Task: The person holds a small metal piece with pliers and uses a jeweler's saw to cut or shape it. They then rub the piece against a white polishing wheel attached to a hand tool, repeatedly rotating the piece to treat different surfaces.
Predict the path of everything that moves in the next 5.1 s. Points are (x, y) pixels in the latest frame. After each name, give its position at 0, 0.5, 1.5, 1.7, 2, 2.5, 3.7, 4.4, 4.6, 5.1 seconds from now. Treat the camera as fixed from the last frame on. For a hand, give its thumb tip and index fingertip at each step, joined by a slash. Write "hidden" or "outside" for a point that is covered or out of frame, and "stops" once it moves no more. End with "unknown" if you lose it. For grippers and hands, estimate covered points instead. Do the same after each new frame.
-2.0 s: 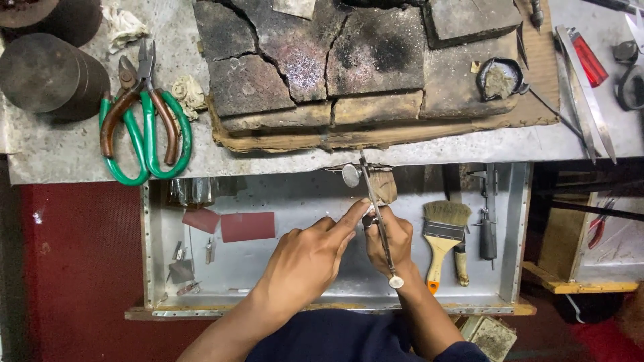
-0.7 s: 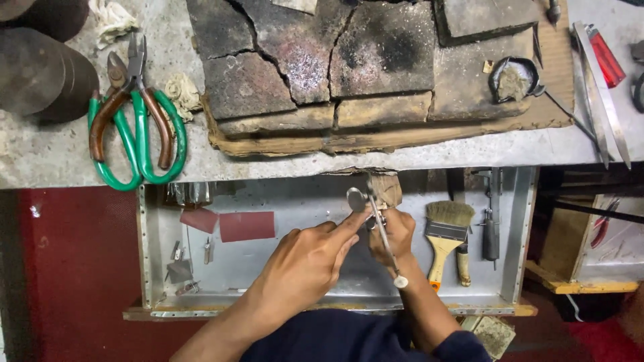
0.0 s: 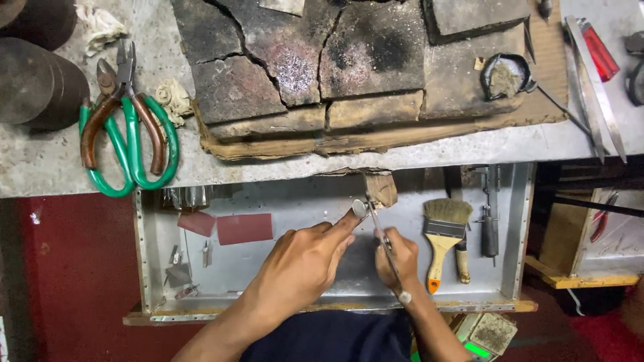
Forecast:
jeweler's saw: (384, 244) (383, 240) (376, 217) (383, 245) (375, 220) (373, 228) (380, 235) (382, 245) (380, 235) (375, 220)
right hand: (382, 238)/(376, 239) (380, 236)/(374, 235) (380, 226)/(374, 227) (381, 241)/(381, 245) (376, 223)/(373, 224) (375, 224)/(374, 230) (380, 232)/(375, 234) (377, 236)/(377, 244) (378, 229)/(374, 234) (375, 222)/(373, 228)

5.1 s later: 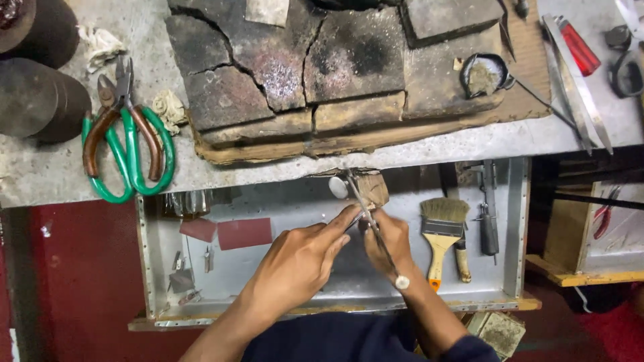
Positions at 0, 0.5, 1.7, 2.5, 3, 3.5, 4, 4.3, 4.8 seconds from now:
jeweler's saw: (371, 221) (370, 223) (384, 234) (432, 232) (412, 272) (488, 263) (450, 270) (508, 275) (509, 298)
dark metal pliers: (351, 223) (350, 224) (349, 225) (333, 233) (341, 243) (350, 254) (346, 266) (323, 249) (333, 257)
small gold metal piece: (368, 207) (367, 208) (369, 210) (350, 221) (358, 235) (366, 250) (363, 264) (369, 262) (371, 272)
wide paintbrush with orange tip: (441, 233) (441, 233) (441, 233) (441, 234) (387, 261) (447, 245) stops
left hand: (340, 244)/(358, 205) (341, 245)/(355, 207) (341, 243)/(358, 205) (329, 258)/(334, 220) (345, 257)/(359, 227) (332, 275)/(355, 241) (323, 286)/(353, 249) (329, 263)/(336, 225) (349, 271)/(348, 232)
right hand: (371, 223)/(370, 230) (369, 223)/(371, 230) (375, 232)/(382, 247) (428, 254)/(450, 266) (393, 289)/(398, 293) (454, 262)/(467, 267) (367, 270)/(370, 260) (370, 271)/(375, 263) (373, 282)/(380, 271)

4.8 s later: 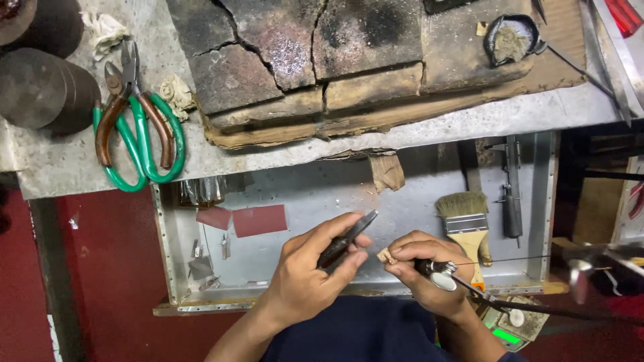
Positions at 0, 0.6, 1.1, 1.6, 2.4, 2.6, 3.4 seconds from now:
jeweler's saw: (533, 282) (521, 278) (529, 279) (516, 265) stops
dark metal pliers: (345, 241) (340, 252) (352, 252) (354, 252) (349, 255) stops
small gold metal piece: (385, 256) (372, 262) (382, 261) stops
left hand: (363, 256)/(361, 216) (361, 268)/(357, 227) (376, 268)/(370, 227) (380, 269)/(373, 226) (375, 274)/(365, 229) stops

